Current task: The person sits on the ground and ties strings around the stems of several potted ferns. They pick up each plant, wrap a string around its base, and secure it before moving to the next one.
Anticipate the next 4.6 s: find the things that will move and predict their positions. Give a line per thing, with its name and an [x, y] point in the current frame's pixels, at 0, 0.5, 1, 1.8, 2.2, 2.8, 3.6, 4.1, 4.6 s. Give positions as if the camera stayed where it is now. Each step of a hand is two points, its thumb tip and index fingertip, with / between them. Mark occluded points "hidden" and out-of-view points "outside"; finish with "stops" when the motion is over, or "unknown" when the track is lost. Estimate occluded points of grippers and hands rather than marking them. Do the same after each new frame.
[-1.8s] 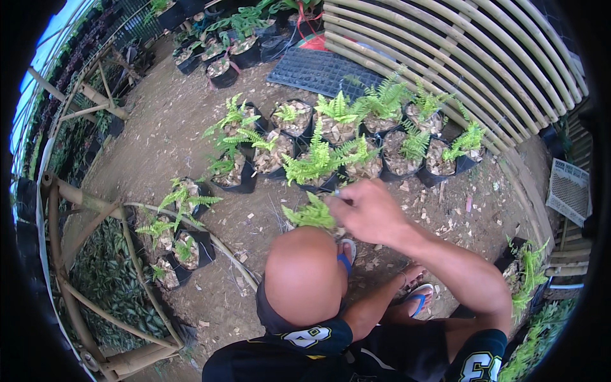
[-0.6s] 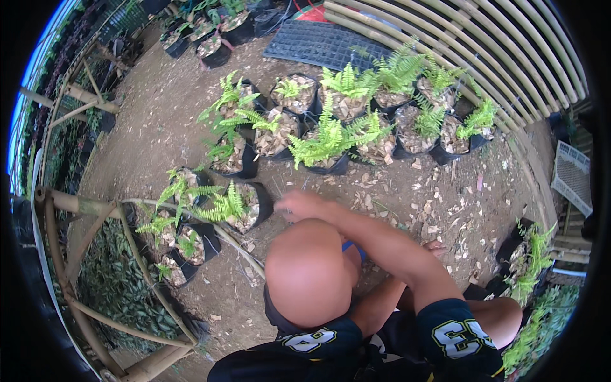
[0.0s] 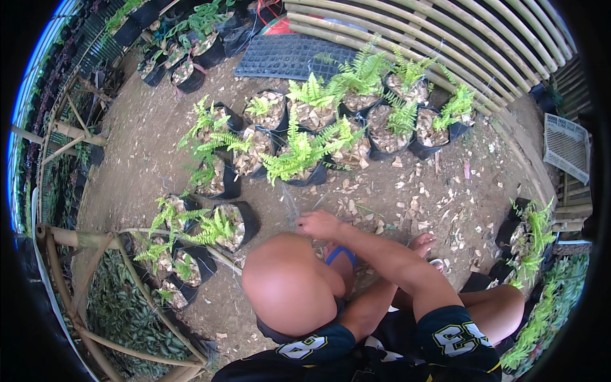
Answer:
small fern in black polybag: hidden hidden hidden hidden hidden hidden [498, 299] [486, 295] [474, 271]
thin wire hanger with hook: [290, 204] [389, 175] [450, 175] [449, 188] [450, 175] [457, 172] [442, 181] [444, 189] [442, 193]
left hand: [434, 243]/[436, 244] [435, 222]/[435, 222] [445, 166]/[446, 158] [458, 173]/[459, 164] [464, 173]/[465, 162] [467, 175]/[471, 164] [447, 161]/[446, 149] [453, 171]/[453, 160] [453, 172]/[453, 163]
right hand: [308, 233]/[303, 233] [395, 184]/[387, 185] [461, 186]/[454, 185] [463, 191]/[460, 186] [463, 193]/[461, 188] [468, 206]/[463, 199] [507, 191]/[504, 184] [476, 290]/[463, 280] [462, 277]/[457, 273]

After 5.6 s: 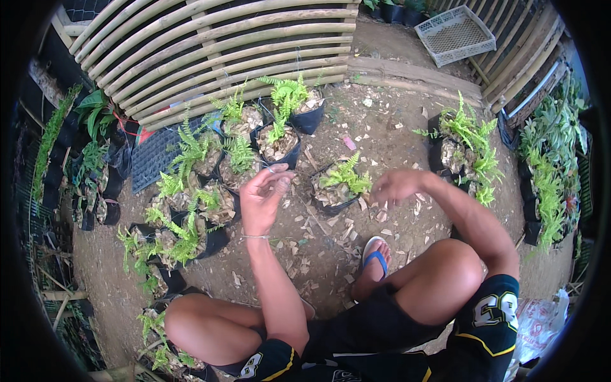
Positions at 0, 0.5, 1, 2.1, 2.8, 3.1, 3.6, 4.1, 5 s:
thin wire hanger with hook: [296, 196] [320, 174] [311, 190] [348, 214] [333, 226] [322, 237] [315, 239] [314, 241] [318, 245]
left hand: [288, 179]/[285, 166] [320, 176]/[315, 158] [373, 200]/[379, 183] [337, 205]/[337, 197] [339, 206]/[339, 202] [337, 207]/[339, 203] [337, 207]/[338, 203] [336, 209]/[337, 204] [334, 209]/[332, 207]
right hand: [371, 200]/[373, 199] [332, 162]/[329, 164] [359, 191]/[358, 202] [361, 228]/[353, 226] [348, 219]/[343, 220] [343, 213]/[342, 221] [339, 213]/[338, 221] [343, 209]/[341, 213] [336, 212]/[336, 216]

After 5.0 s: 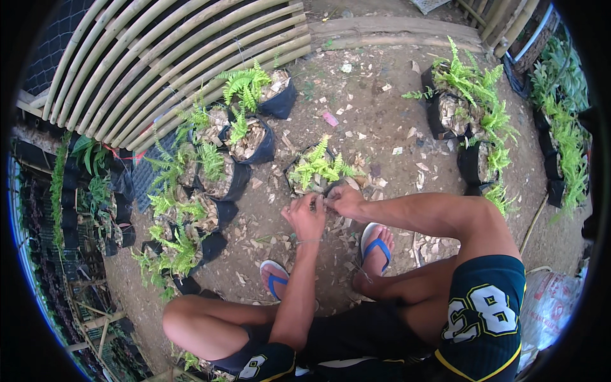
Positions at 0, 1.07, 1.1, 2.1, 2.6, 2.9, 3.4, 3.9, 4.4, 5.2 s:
thin wire hanger with hook: [307, 239] [336, 248] [336, 244] [358, 169] [354, 165] [353, 163] [340, 153] [311, 178] [301, 140] [296, 184]
left hand: [319, 198]/[316, 196] [321, 198]/[314, 194] [321, 197]/[314, 193] [323, 201]/[317, 193] [322, 200]/[316, 193] [322, 201]/[318, 195] [328, 201]/[322, 199] [328, 196]/[317, 188] [296, 176]/[293, 160] [269, 177]/[280, 173]
right hand: [323, 200]/[325, 203] [325, 202]/[328, 205] [325, 202]/[328, 205] [330, 203]/[331, 206] [333, 202]/[330, 202] [332, 200]/[331, 202] [327, 195]/[328, 196] [319, 185]/[324, 187] [320, 179]/[324, 181] [306, 165]/[286, 160]

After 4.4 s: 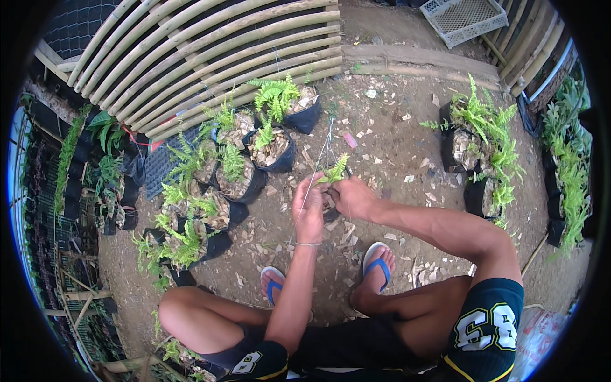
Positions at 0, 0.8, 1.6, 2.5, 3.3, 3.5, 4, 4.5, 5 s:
thin wire hanger with hook: [324, 156] [314, 196] [306, 201] [316, 176] [311, 173] [313, 170] [315, 157] [322, 152] [315, 149]
left hand: [316, 189]/[314, 174] [289, 185]/[300, 183] [292, 183]/[303, 183] [292, 179]/[304, 180] [298, 182]/[288, 171] [306, 180]/[305, 171] [300, 161]/[297, 160] [306, 182]/[302, 179] [304, 182]/[301, 180]
right hand: [335, 195]/[339, 198] [326, 180]/[308, 172] [330, 187]/[321, 181] [323, 170]/[326, 172] [320, 166]/[325, 166] [320, 166]/[322, 166] [326, 153]/[325, 151] [342, 153]/[330, 142] [359, 188]/[374, 186]

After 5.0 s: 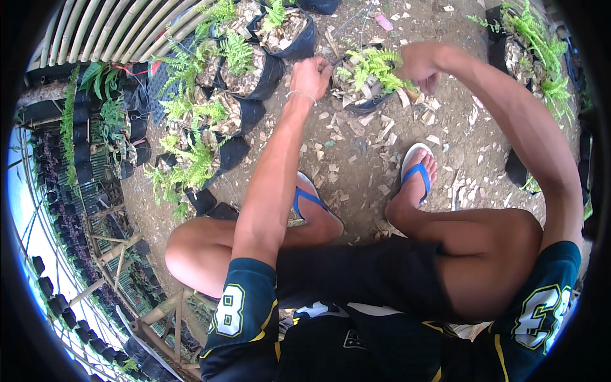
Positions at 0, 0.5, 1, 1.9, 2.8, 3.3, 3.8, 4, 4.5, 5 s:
small fern in black polybag: [363, 81] [365, 76] [371, 75] [370, 77] [370, 72] [372, 70] [352, 83] [275, 125] [319, 106] [376, 69]
thin wire hanger with hook: [342, 29] [322, 34] [327, 30] [325, 33] [336, 28] [345, 27] [334, 47] [245, 93] [293, 68] [316, 45]
left hand: [330, 68]/[326, 66] [331, 78]/[325, 81] [340, 91]/[336, 92] [345, 95]/[342, 96] [355, 94]/[348, 95] [366, 94]/[353, 93] [372, 112]/[360, 103] [306, 190]/[287, 152] [342, 215]/[331, 191] [380, 114]/[373, 117]
right hand: [402, 76]/[418, 76] [391, 67]/[396, 78] [380, 108]/[390, 119] [260, 194]/[247, 182] [381, 166]/[378, 162] [358, 193]/[353, 188] [391, 104]/[385, 95] [389, 101]/[390, 97] [385, 107]/[385, 99] [380, 134]/[379, 127]

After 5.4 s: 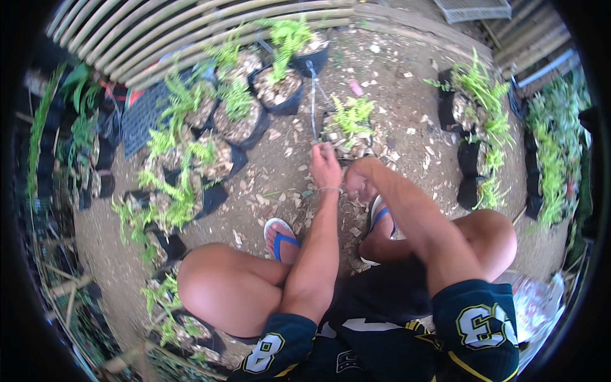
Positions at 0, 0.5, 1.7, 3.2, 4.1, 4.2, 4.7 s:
thin wire hanger with hook: [315, 95] [324, 136] [315, 135] [308, 129] [316, 122] stops
left hand: [329, 145]/[328, 147] [328, 151]/[333, 146] [315, 169]/[322, 163] [320, 167]/[325, 149] [327, 148]/[321, 152] [326, 148]/[320, 152] [323, 150]/[321, 154]
right hand: [352, 201]/[359, 202] [328, 162]/[318, 161] [323, 167]/[322, 164] [327, 164]/[324, 165] [319, 166]/[318, 164] stops

